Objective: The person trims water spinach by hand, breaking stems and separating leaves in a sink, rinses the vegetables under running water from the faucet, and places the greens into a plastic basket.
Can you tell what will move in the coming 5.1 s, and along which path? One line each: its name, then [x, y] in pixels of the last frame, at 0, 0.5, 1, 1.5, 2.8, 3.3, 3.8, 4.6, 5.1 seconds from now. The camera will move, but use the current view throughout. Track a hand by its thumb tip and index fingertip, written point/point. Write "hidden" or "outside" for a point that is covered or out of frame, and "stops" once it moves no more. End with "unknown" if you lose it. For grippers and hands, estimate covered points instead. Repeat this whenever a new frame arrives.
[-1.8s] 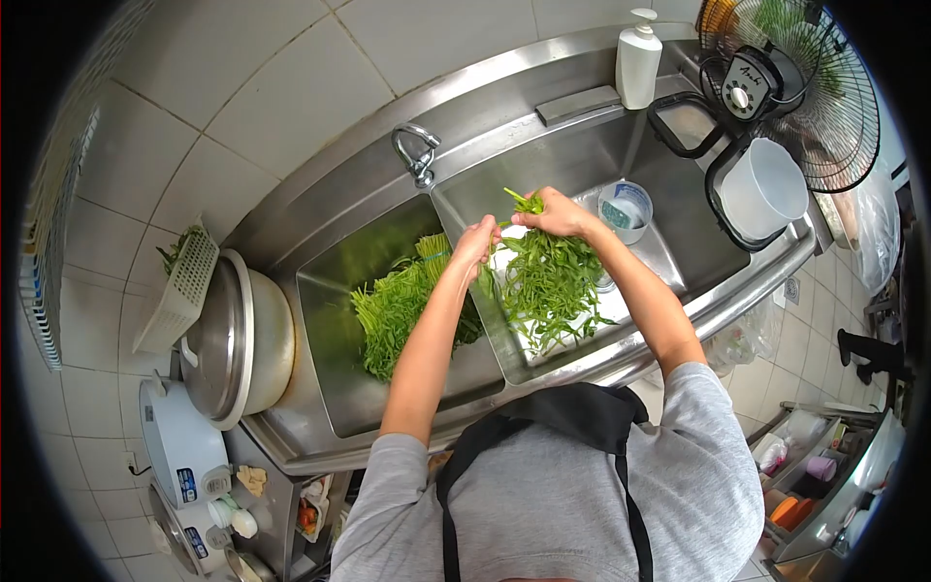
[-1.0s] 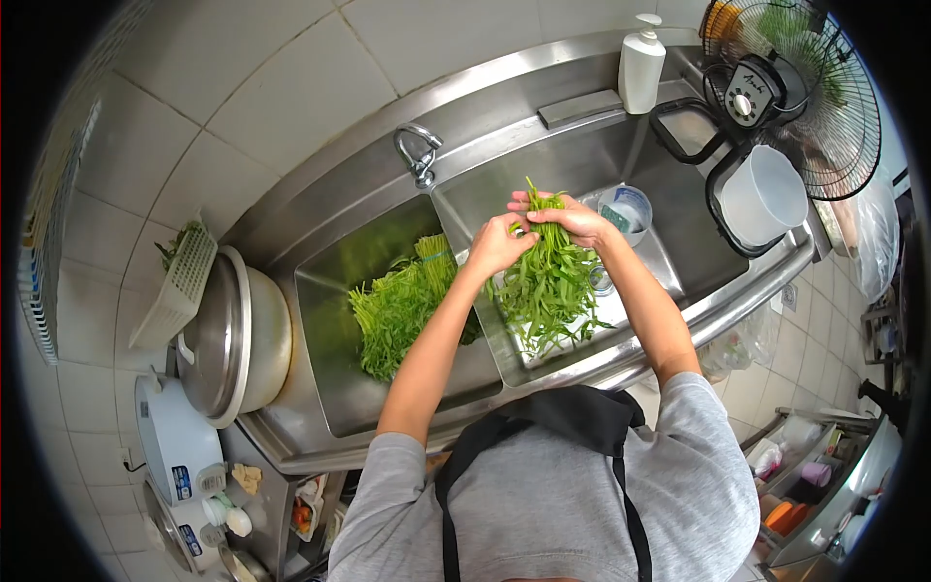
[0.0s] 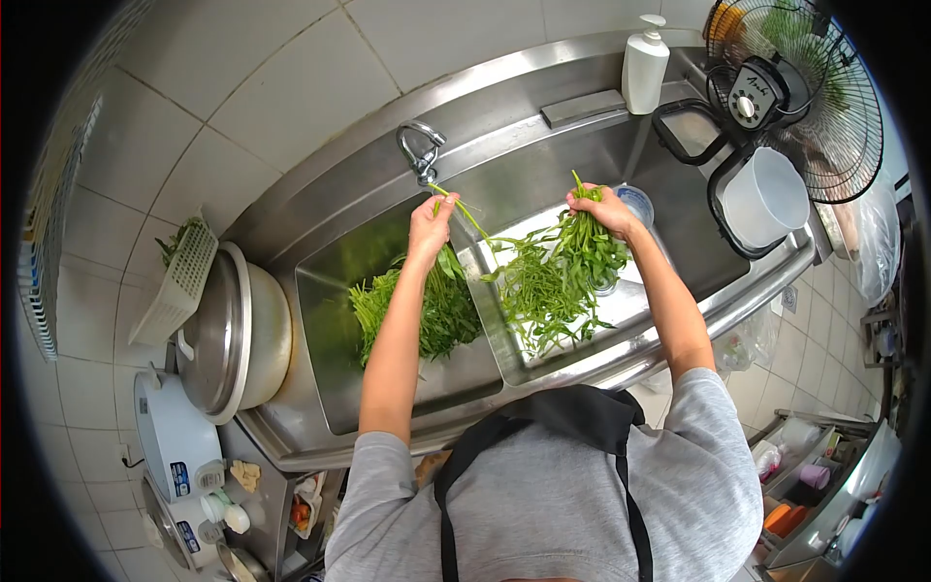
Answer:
loose bunch of water spinach: [591, 239] [557, 247] [573, 252] [557, 246] [571, 235] [565, 246] [544, 254] [546, 253] [547, 244]
left hand: [455, 197]/[460, 202] [509, 211]/[520, 220] [476, 219]/[478, 227] [534, 233]/[531, 232] [479, 208]/[474, 209] [503, 196]/[499, 205] [511, 209]/[508, 214] [514, 256]/[514, 258] [476, 243]/[483, 253]
right hand: [568, 200]/[567, 200] [509, 201]/[519, 212] [533, 211]/[538, 217] [542, 203]/[521, 186] [560, 200]/[548, 188] [532, 210]/[535, 200] [511, 225]/[511, 220] [524, 211]/[524, 211] [528, 200]/[528, 200]

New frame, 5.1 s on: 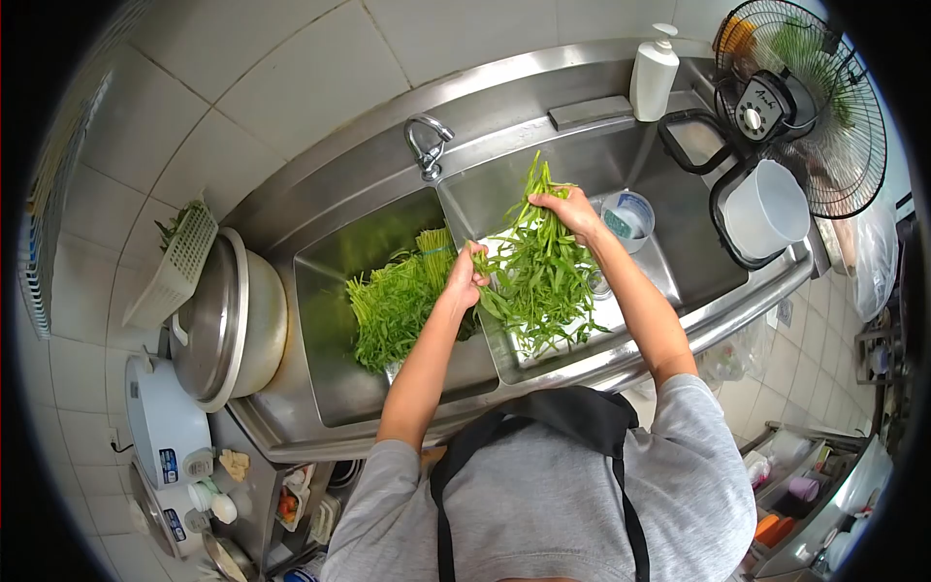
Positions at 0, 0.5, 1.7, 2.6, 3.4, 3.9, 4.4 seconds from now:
loose bunch of water spinach: [550, 244] [580, 245] [589, 243] [575, 250] [570, 256] [583, 253] [566, 259]
left hand: [479, 240]/[484, 251] [475, 237]/[481, 245] [510, 244]/[509, 248] [481, 243]/[490, 248] [525, 249]/[522, 252] [492, 246]/[489, 248] [503, 235]/[504, 244]
right hand: [533, 199]/[532, 200] [558, 210]/[558, 209] [548, 206]/[556, 213] [543, 203]/[544, 209] [536, 213]/[542, 219] [536, 218]/[554, 229] [520, 229]/[536, 236]

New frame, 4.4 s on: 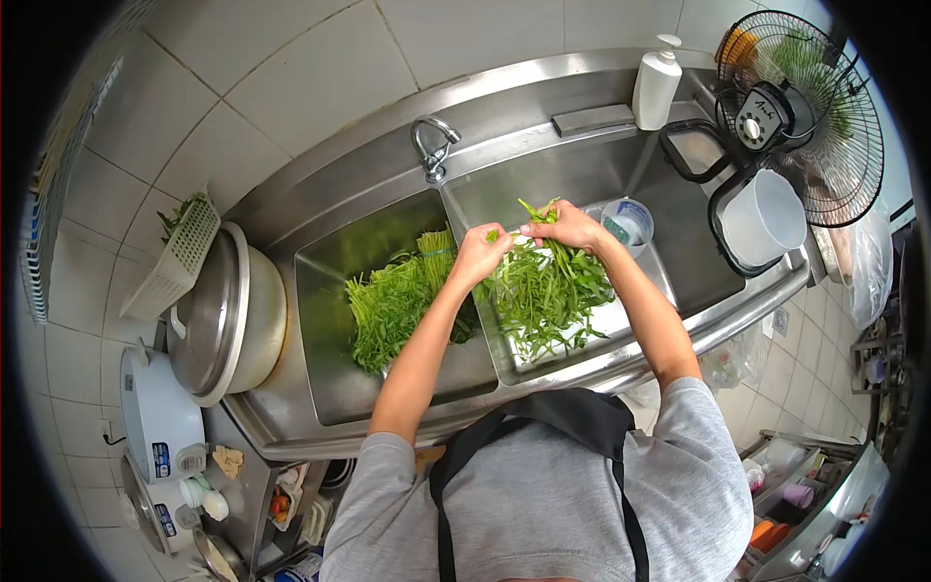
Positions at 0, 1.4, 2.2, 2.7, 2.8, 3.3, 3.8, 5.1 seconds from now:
loose bunch of water spinach: [567, 262] [564, 258] [552, 255] [552, 251] [565, 249] [564, 260] [572, 258] [571, 252]
small handful of water spinach sprigs: hidden [486, 284] [498, 283] [495, 283] [480, 281] [487, 286] [479, 288] [453, 263]
left hand: [506, 237]/[507, 246] [512, 252]/[511, 258] [531, 263]/[524, 254] [516, 261]/[511, 257] [511, 255]/[508, 255] [522, 258]/[528, 267] [519, 251]/[515, 254] [431, 214]/[439, 232]
right hand: [523, 231]/[539, 238] [524, 219]/[530, 222] [540, 184]/[528, 193] [546, 178]/[541, 194] [545, 182]/[543, 197] [523, 209]/[528, 221] [538, 200]/[540, 214] [546, 198]/[545, 210]

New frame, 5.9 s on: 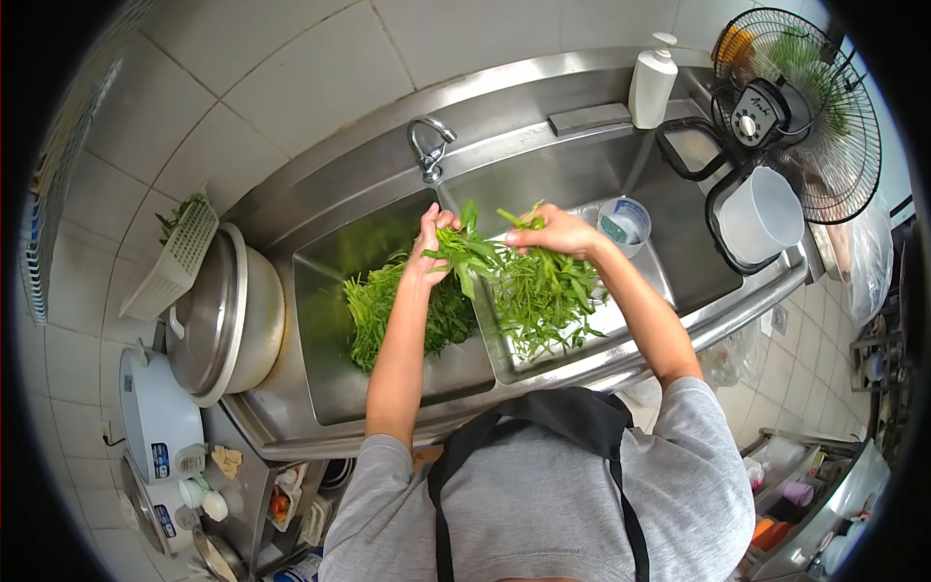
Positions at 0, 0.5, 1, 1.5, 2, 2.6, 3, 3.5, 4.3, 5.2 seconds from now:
loose bunch of water spinach: [551, 266] [528, 270] [531, 269] [555, 258] [542, 263] [560, 256] [555, 257] [563, 255] [555, 258] [553, 262]
small handful of water spinach sprigs: [464, 250] [467, 241] [475, 244] [460, 251] [502, 267] [464, 283] [447, 292] [455, 288] [471, 291] [477, 279]
left hand: [431, 203]/[440, 229] [438, 202]/[449, 218] [460, 204]/[472, 224] [438, 212]/[450, 227] [528, 243]/[521, 242] [482, 234]/[485, 239] [479, 256]/[478, 257] [491, 248]/[487, 249] [512, 254]/[516, 264] [489, 232]/[488, 240]
right hand: [508, 239]/[510, 243] [491, 249]/[484, 249] [492, 248]/[492, 241] [527, 212]/[522, 225] [523, 200]/[522, 215] [523, 216]/[532, 225] [518, 208]/[533, 220] [528, 202]/[534, 214] [515, 218]/[524, 228] [514, 213]/[525, 222]

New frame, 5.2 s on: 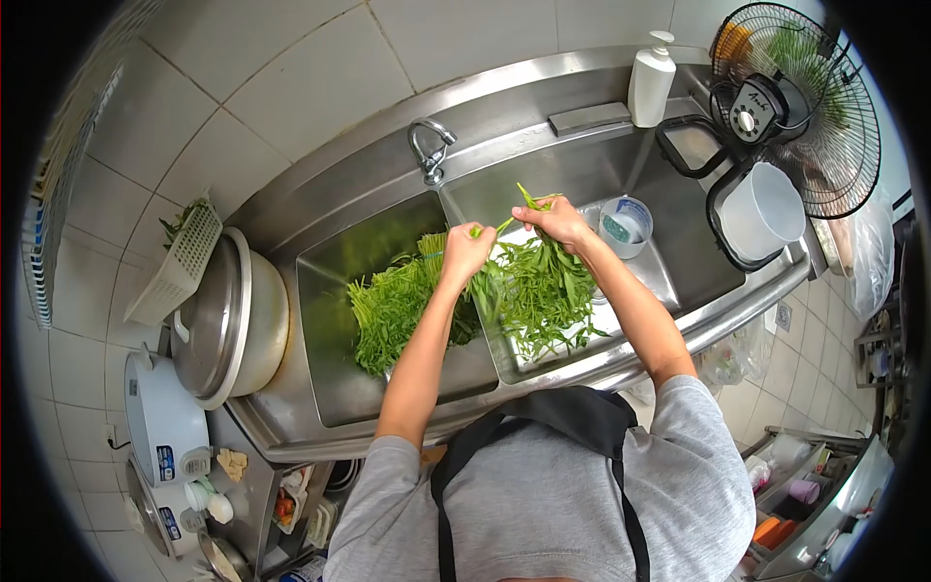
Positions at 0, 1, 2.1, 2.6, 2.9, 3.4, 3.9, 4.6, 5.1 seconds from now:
small handful of water spinach sprigs: [479, 279] [469, 292] [476, 293] [464, 280] [441, 272] [462, 286] [466, 287] [460, 290] [458, 283]
left hand: [490, 233]/[490, 241] [512, 257]/[501, 262] [514, 256]/[509, 262] [462, 238]/[467, 243] [439, 222]/[441, 224] [502, 257]/[498, 256] [499, 255]/[493, 252] [491, 252]/[490, 257] [461, 241]/[466, 251]
right hand: [514, 213]/[525, 222] [522, 220]/[527, 221] [512, 228]/[529, 230] [518, 211]/[528, 217] [530, 204]/[543, 216] [518, 211]/[534, 223] [511, 214]/[527, 224] [507, 216]/[517, 217] [508, 210]/[521, 208]

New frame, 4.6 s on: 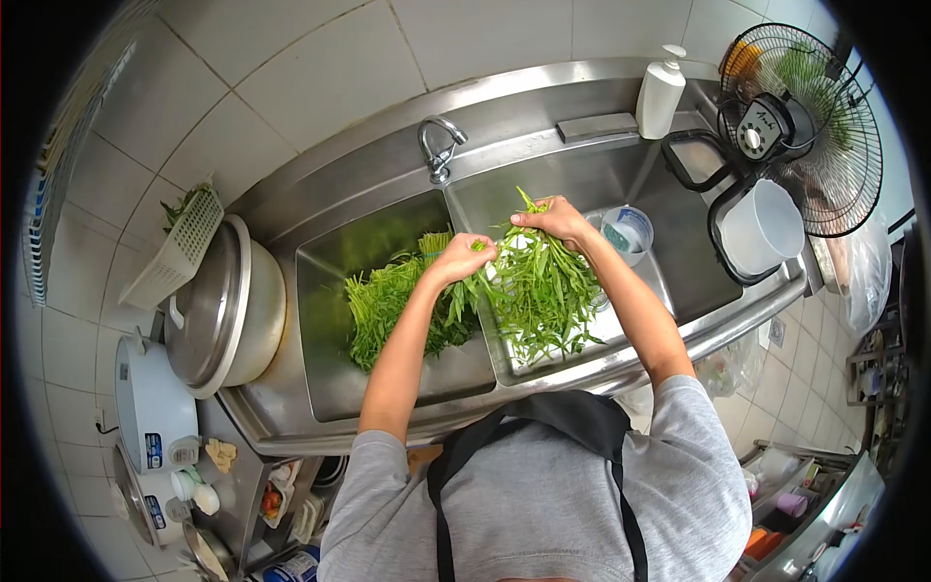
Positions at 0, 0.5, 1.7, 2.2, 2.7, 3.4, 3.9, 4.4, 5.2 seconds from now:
small handful of water spinach sprigs: [463, 290] [461, 283] [479, 294] [488, 294] [471, 299] [458, 303] [478, 285] [502, 290] [481, 284]
left hand: [496, 253]/[494, 258] [466, 241]/[470, 251] [521, 250]/[508, 263] [522, 258]/[515, 258] [505, 264]/[511, 267] [508, 266]/[504, 270] [466, 242]/[470, 250] [532, 253]/[525, 254] [482, 237]/[482, 248]
right hand: [514, 219]/[523, 220] [515, 212]/[527, 212] [546, 208]/[541, 218] [523, 216]/[532, 227] [524, 227]/[542, 236] [523, 224]/[546, 232] [524, 209]/[540, 219] [524, 208]/[537, 222] [508, 223]/[520, 226]

